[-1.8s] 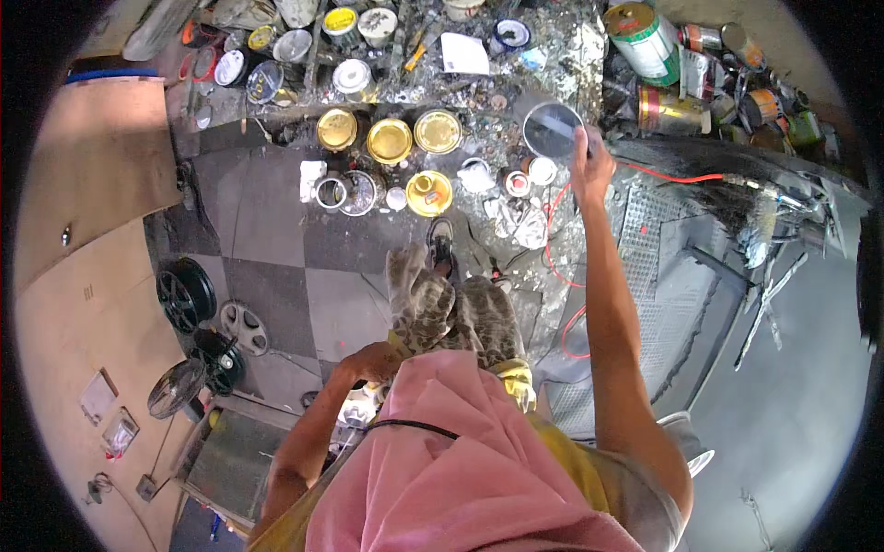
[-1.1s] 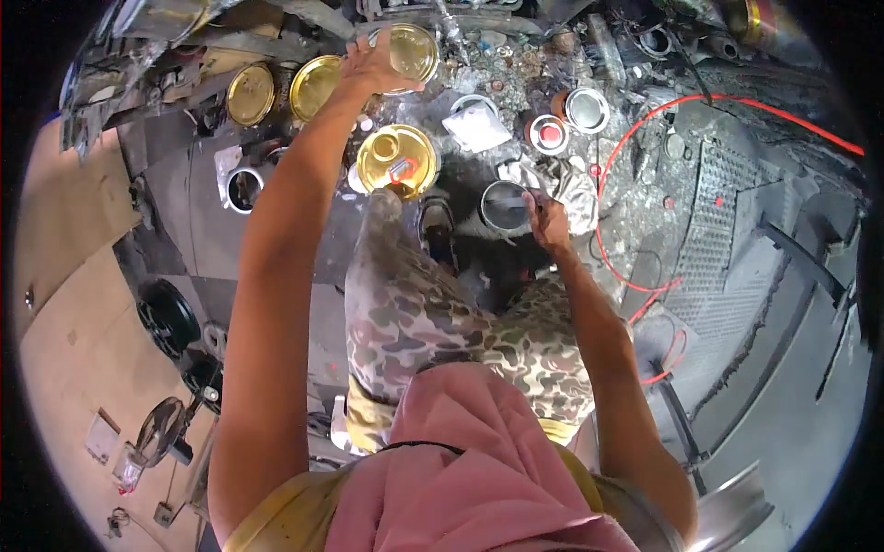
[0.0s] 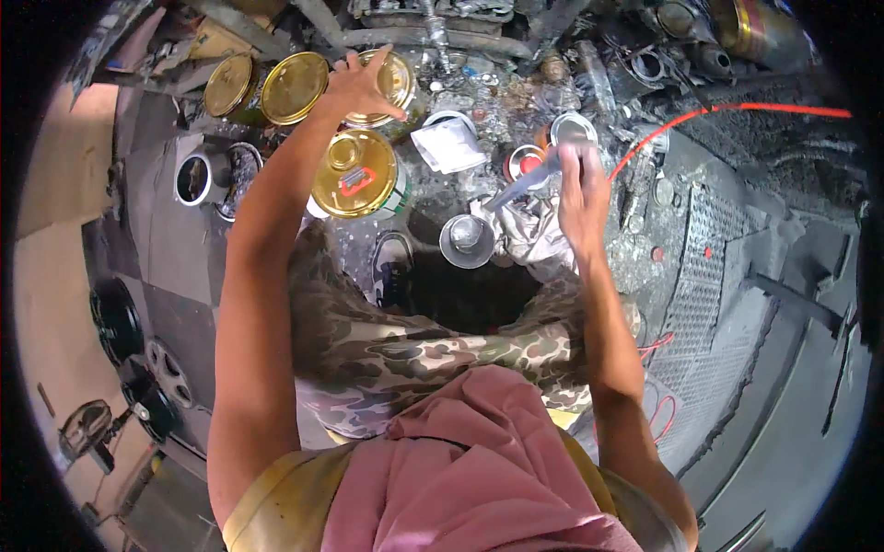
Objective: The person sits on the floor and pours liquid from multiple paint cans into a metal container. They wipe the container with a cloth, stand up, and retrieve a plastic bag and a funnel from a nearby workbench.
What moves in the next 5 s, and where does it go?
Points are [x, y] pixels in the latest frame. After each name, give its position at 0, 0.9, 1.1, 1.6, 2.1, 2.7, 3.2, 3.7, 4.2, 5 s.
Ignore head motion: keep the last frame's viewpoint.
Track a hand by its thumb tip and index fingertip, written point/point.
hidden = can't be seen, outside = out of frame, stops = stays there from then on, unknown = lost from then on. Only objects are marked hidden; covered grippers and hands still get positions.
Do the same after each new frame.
flat metal stirring stick: [532, 178] [499, 112] [500, 117] [501, 130] [503, 136] [505, 142] [505, 140] [504, 137] [504, 135] [494, 133]
left hand: [395, 115]/[389, 45] [411, 120]/[393, 48] [416, 116]/[401, 44] [410, 120]/[400, 48] [425, 106]/[387, 45] [429, 113]/[401, 49] [409, 120]/[412, 51] [428, 108]/[394, 47] [419, 115]/[400, 49] [414, 113]/[401, 51]
right hand: [566, 150]/[560, 159] [434, 75]/[440, 83] [441, 77]/[442, 73] [439, 75]/[437, 97] [444, 83]/[448, 81] [443, 86]/[448, 104] [440, 103]/[445, 103] [444, 86]/[448, 83] [441, 82]/[439, 101] [437, 78]/[438, 99]

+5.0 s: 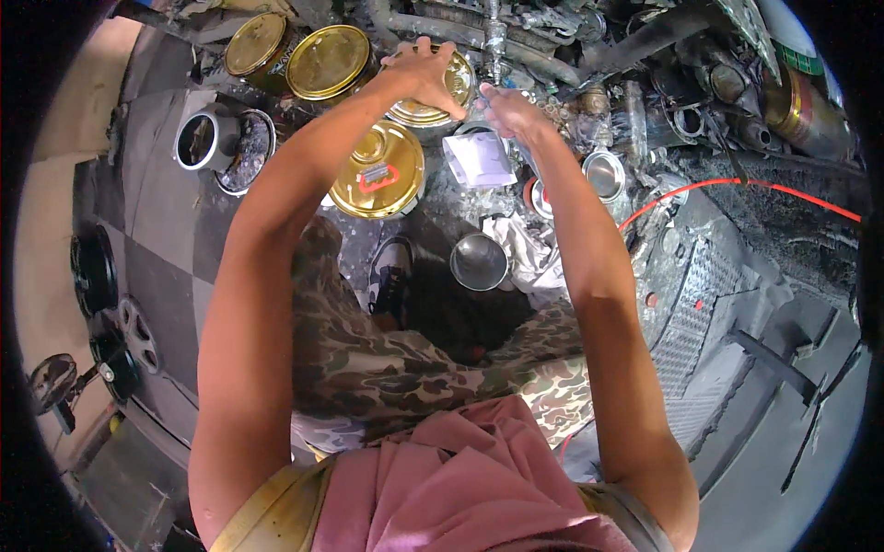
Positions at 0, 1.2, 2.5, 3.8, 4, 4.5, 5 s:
flat metal stirring stick: [522, 152] [534, 202] [484, 247] stops
gold can of gray paint: [432, 108] [432, 108] [435, 88] [575, 208] [596, 286] [559, 320] [538, 322]
round gold lid with a silver underside: [430, 86] [331, 72] [332, 229] stops
left hand: [451, 116]/[450, 47] outside/[412, 2] [289, 194]/[301, 191] [471, 166]/[476, 157] [522, 219]/[522, 234] [523, 292]/[548, 306] [529, 302]/[559, 312]
right hand: [482, 85]/[476, 106] [574, 170]/[566, 166] [468, 79]/[474, 89] [679, 223]/[659, 216] [672, 300]/[662, 300] [609, 329]/[619, 338] [576, 315]/[599, 322]

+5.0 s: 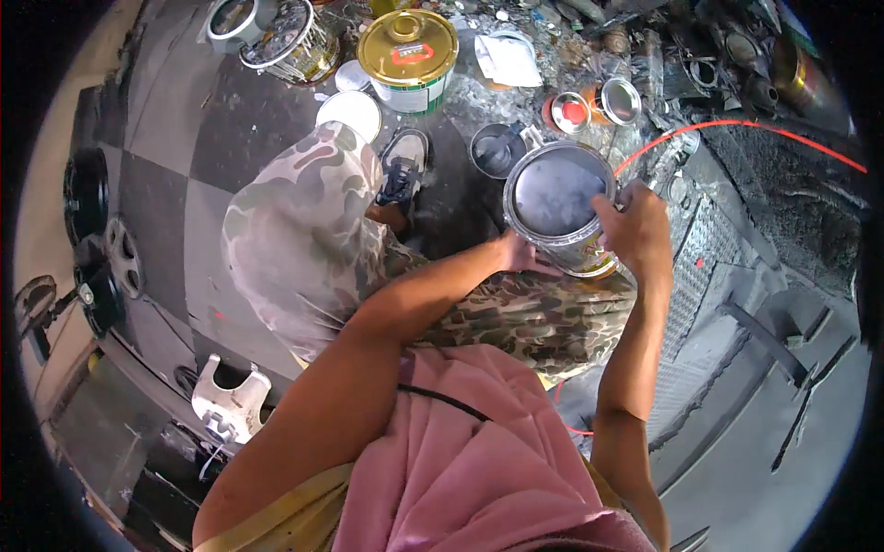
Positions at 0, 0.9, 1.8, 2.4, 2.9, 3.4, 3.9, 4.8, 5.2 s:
gold can of gray paint: [562, 204] [560, 200] [562, 200] [566, 203] [563, 204] [552, 206] [549, 215] [523, 255] [525, 253]
left hand: [545, 204]/[572, 223] [549, 204]/[583, 224] [553, 208]/[586, 228] [532, 197]/[553, 217] [512, 196]/[524, 201] [502, 193]/[519, 207] [499, 193]/[509, 206] [480, 207]/[472, 199] [488, 207]/[481, 197]
right hand: [602, 198]/[623, 212] [595, 191]/[622, 200] [603, 187]/[628, 197] [612, 219]/[626, 217] [605, 218]/[614, 215] [594, 223]/[602, 217] [586, 240]/[591, 229] [581, 214]/[592, 194] [598, 165]/[605, 164]

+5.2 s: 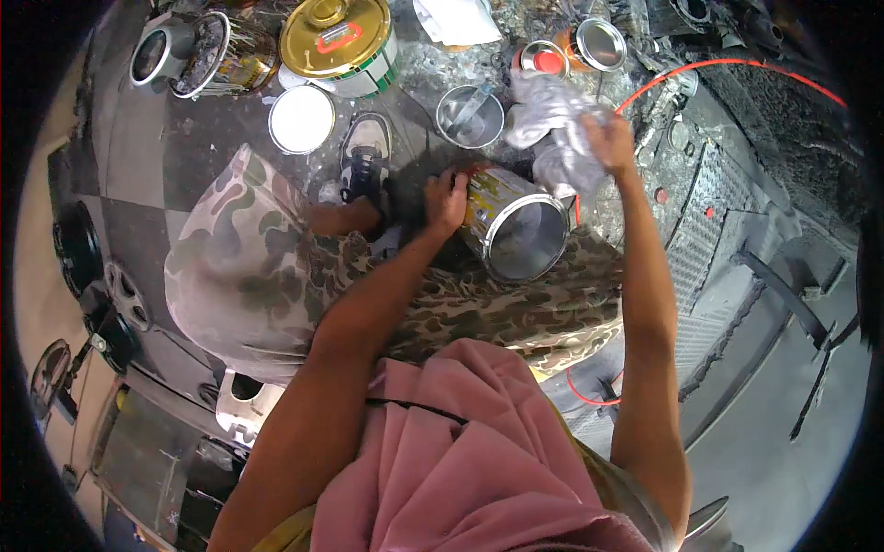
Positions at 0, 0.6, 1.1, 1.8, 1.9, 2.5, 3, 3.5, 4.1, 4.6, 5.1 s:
gold can of gray paint: [512, 225] [501, 245] [510, 223] [498, 224] [496, 223] [527, 223] [627, 120] outside outside outside outside
round gold lid with a silver underside: [301, 119] [301, 119] [301, 119] [301, 119] [301, 119] [301, 119] [312, 124] [319, 123] [269, 139] outside outside
crumpled white rag: [559, 130] [519, 192] [585, 177] [611, 150] stops
left hand: [467, 179]/[459, 169] [462, 180]/[461, 171] [459, 180]/[460, 173] [439, 176]/[436, 175] [423, 165]/[414, 162] [282, 104]/[273, 117] [284, 132]/[280, 132] [275, 141]/[286, 145] [252, 154]/[255, 160] outside outside
right hand: [582, 118]/[591, 115] [515, 208]/[518, 176] [576, 164]/[590, 150] [540, 244]/[536, 224] [537, 239]/[534, 219] [564, 235]/[562, 224] [718, 181]/[708, 175] outside outside outside [572, 166]/[563, 161]

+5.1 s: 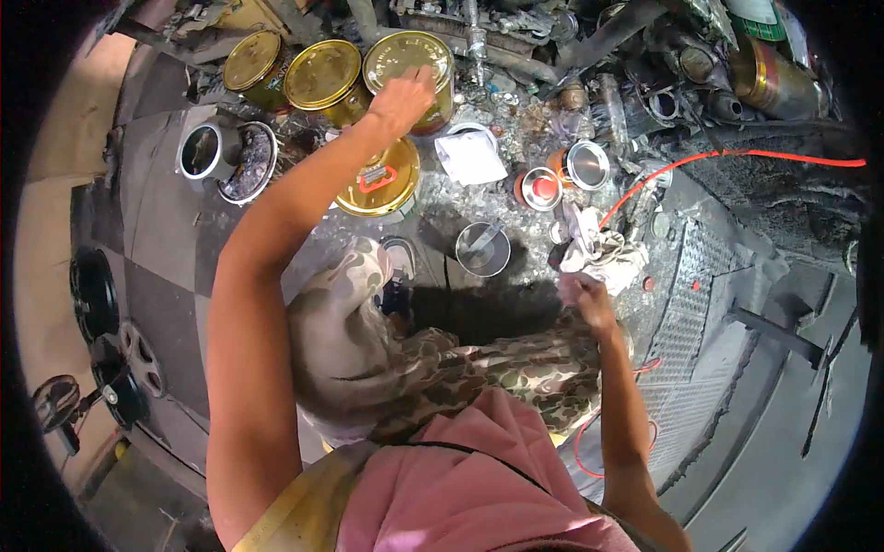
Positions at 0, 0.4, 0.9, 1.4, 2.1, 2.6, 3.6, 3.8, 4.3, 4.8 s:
flat metal stirring stick: [486, 237] [486, 237] [492, 232] [489, 252] [496, 241] [502, 220] [504, 217] [506, 216] [517, 209] [508, 201]
left hand: [410, 99]/[418, 87] [420, 99]/[421, 85] [480, 140]/[475, 122] [497, 245]/[479, 218] [451, 211]/[428, 197] [441, 211]/[420, 192] [416, 238]/[395, 221] [442, 220]/[420, 199] [363, 176]/[353, 165] [387, 183]/[369, 178]
right hand: [569, 280]/[561, 275] [547, 297]/[546, 295] [494, 225]/[502, 215] [495, 254]/[494, 246] [506, 242]/[506, 236] [508, 223]/[508, 214] [514, 216]/[516, 209] [514, 219]/[514, 212] [525, 198]/[524, 196] [540, 252]/[535, 251]

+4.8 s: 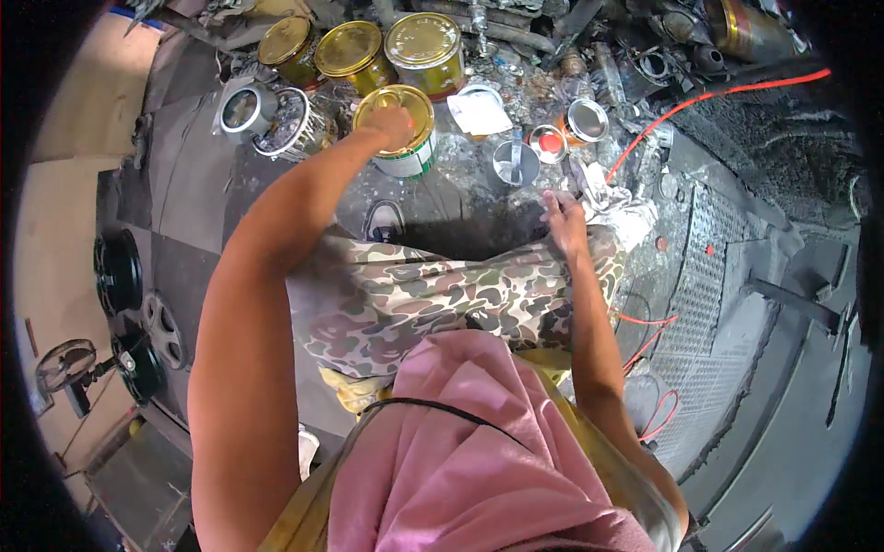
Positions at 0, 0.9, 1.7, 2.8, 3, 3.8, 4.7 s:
green and white can with a gold top and red handle: [396, 130] [415, 132] [414, 137] [450, 147] [499, 178] [593, 192] [613, 199]
left hand: [415, 135]/[399, 132] [421, 144]/[408, 138] [409, 123]/[423, 107] [472, 130]/[438, 139] [533, 143]/[502, 162] [588, 140]/[572, 164] [580, 127]/[573, 168]
right hand: [552, 194]/[548, 197] [547, 219]/[546, 218] [546, 221]/[546, 219] [524, 213]/[517, 229] [556, 205]/[532, 213] [652, 186]/[651, 205] [670, 181]/[680, 206]

